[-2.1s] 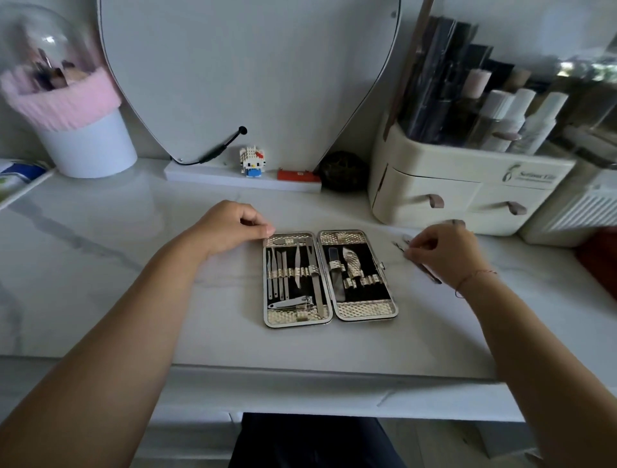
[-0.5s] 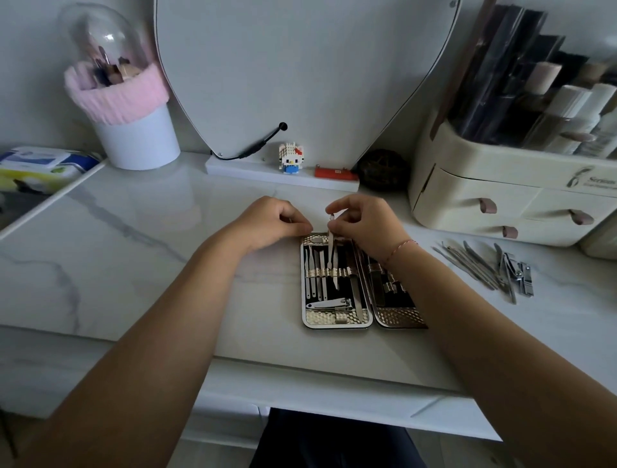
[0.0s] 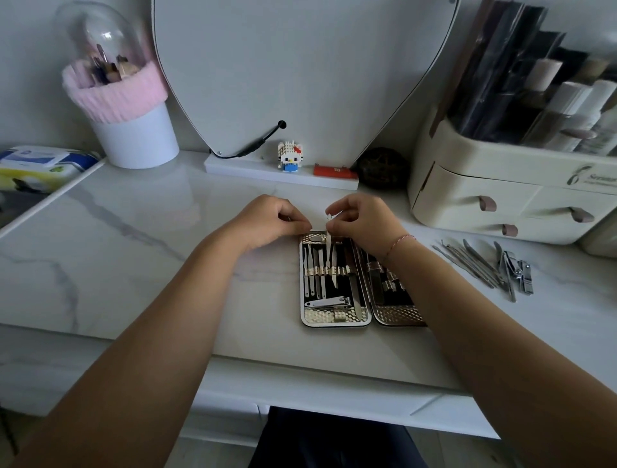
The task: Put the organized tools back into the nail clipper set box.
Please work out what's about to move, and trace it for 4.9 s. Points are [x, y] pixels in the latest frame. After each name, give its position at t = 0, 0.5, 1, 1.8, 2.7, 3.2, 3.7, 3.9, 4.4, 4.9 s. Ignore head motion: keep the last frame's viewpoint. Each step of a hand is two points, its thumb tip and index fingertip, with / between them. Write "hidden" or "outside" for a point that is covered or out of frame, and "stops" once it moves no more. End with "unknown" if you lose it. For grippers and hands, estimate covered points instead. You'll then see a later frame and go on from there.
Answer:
slim steel cuticle pusher: [329, 247] [327, 261] [321, 269] [326, 270] stops
thin steel nail pick: [465, 265] [465, 265] [462, 264] [458, 261] [393, 245] [339, 255] [340, 264] [341, 270] stops
right hand: [326, 224]/[327, 213] [330, 228]/[323, 227] [336, 239]/[317, 236] [448, 252]/[450, 246] [387, 237]/[385, 213] [337, 228]/[336, 220] [340, 239]/[336, 240] [339, 242]/[334, 241] [451, 251]/[452, 248] [465, 264]/[486, 282]

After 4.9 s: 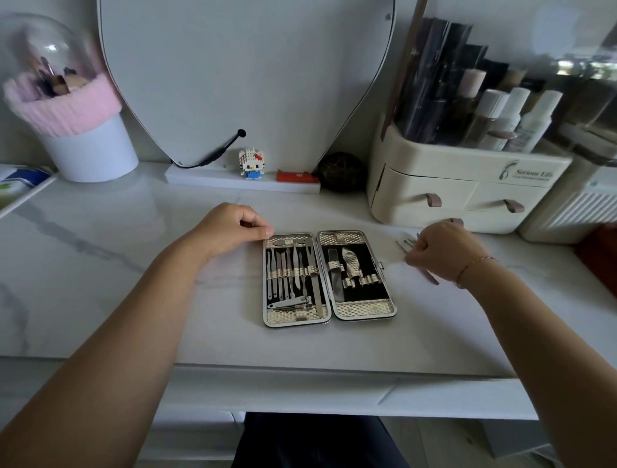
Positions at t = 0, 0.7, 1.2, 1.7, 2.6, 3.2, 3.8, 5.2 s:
long double-ended steel pick: [419, 264] [409, 259] [358, 239] [361, 242] [316, 228] [306, 251] [306, 264] [306, 269]
right hand: [419, 257]/[437, 272] [405, 250]/[405, 261] [352, 224]/[346, 210] [361, 229]/[356, 210] [317, 211]/[313, 194] [303, 231]/[296, 220] [317, 226]/[305, 227] [310, 231]/[302, 236]

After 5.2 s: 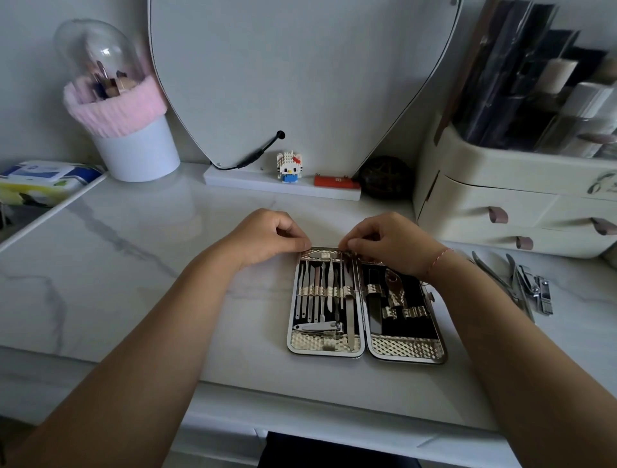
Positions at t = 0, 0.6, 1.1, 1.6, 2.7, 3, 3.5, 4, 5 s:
thin steel needle tool: hidden hidden hidden hidden hidden hidden [495, 286] [482, 280] [421, 272]
right hand: [348, 242]/[338, 248] [346, 245]/[332, 249] [344, 247]/[334, 254] [344, 245]/[330, 250] [346, 244]/[334, 253] [344, 247]/[334, 255] [444, 256]/[439, 253] [484, 275]/[480, 284] [422, 269]/[406, 241]

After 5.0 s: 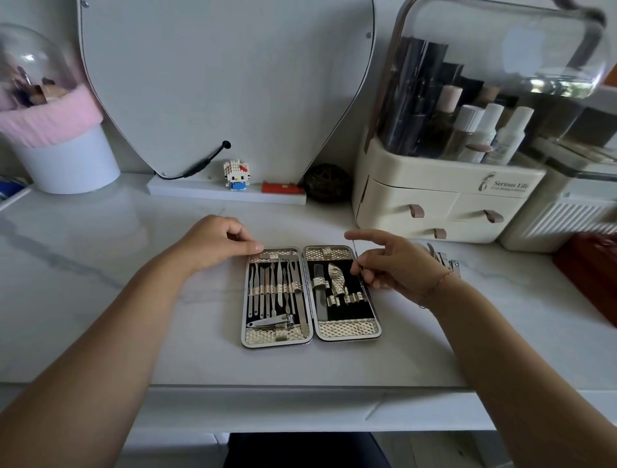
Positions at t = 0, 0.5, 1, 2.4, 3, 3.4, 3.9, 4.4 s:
thin steel needle tool: [359, 263] [360, 287] [365, 295] stops
steel blackhead needle: hidden hidden hidden [357, 261] [356, 270] [356, 278] [358, 290] [358, 292]
right hand: [360, 261]/[345, 238] [351, 267]/[343, 254] [381, 250]/[374, 244] [358, 257]/[351, 238] [354, 257]/[351, 246] [352, 263]/[348, 254] [350, 272]/[345, 265] [362, 321]/[357, 268]

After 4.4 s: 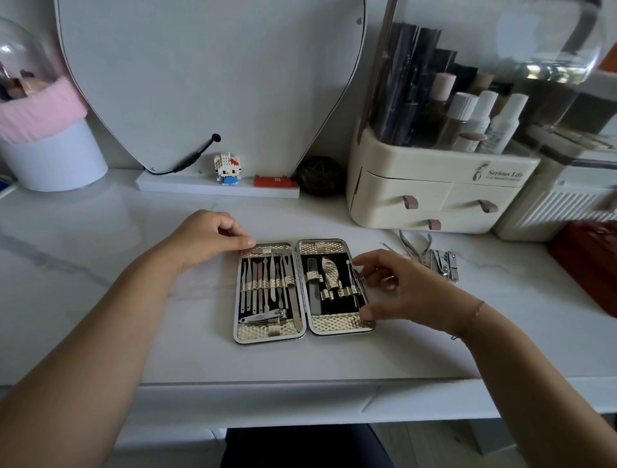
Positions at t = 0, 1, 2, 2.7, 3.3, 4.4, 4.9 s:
steel loop-tipped needle: [402, 257] [402, 257] [402, 257] [402, 264] [359, 252] [349, 285] [350, 288]
right hand: [356, 314]/[350, 261] [350, 307]/[341, 250] [408, 240]/[409, 236] [406, 254]/[424, 264] [356, 248]/[350, 225] [347, 268]/[343, 262] [416, 247]/[414, 250]

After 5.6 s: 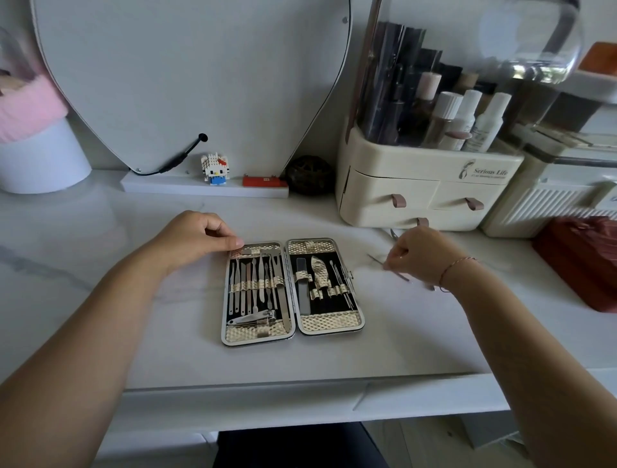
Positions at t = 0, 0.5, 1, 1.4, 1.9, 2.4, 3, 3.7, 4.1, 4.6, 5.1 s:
pointed steel needle: [389, 267] [364, 259] [338, 254] [336, 261] [334, 274] [336, 287] stops
flat steel manicure tool: [424, 271] [424, 271] [424, 271] [424, 271] [424, 271] [424, 271] [424, 271] [435, 277] [419, 299] [401, 293] [331, 254]
right hand: [394, 264]/[401, 274] [360, 256]/[362, 265] [336, 248]/[326, 230] [332, 248]/[329, 237] [330, 251]/[327, 248] [332, 251]/[337, 265] [432, 257]/[443, 252] [441, 280]/[444, 293] [434, 314]/[442, 322] [404, 288]/[429, 300] [327, 238]/[325, 226]

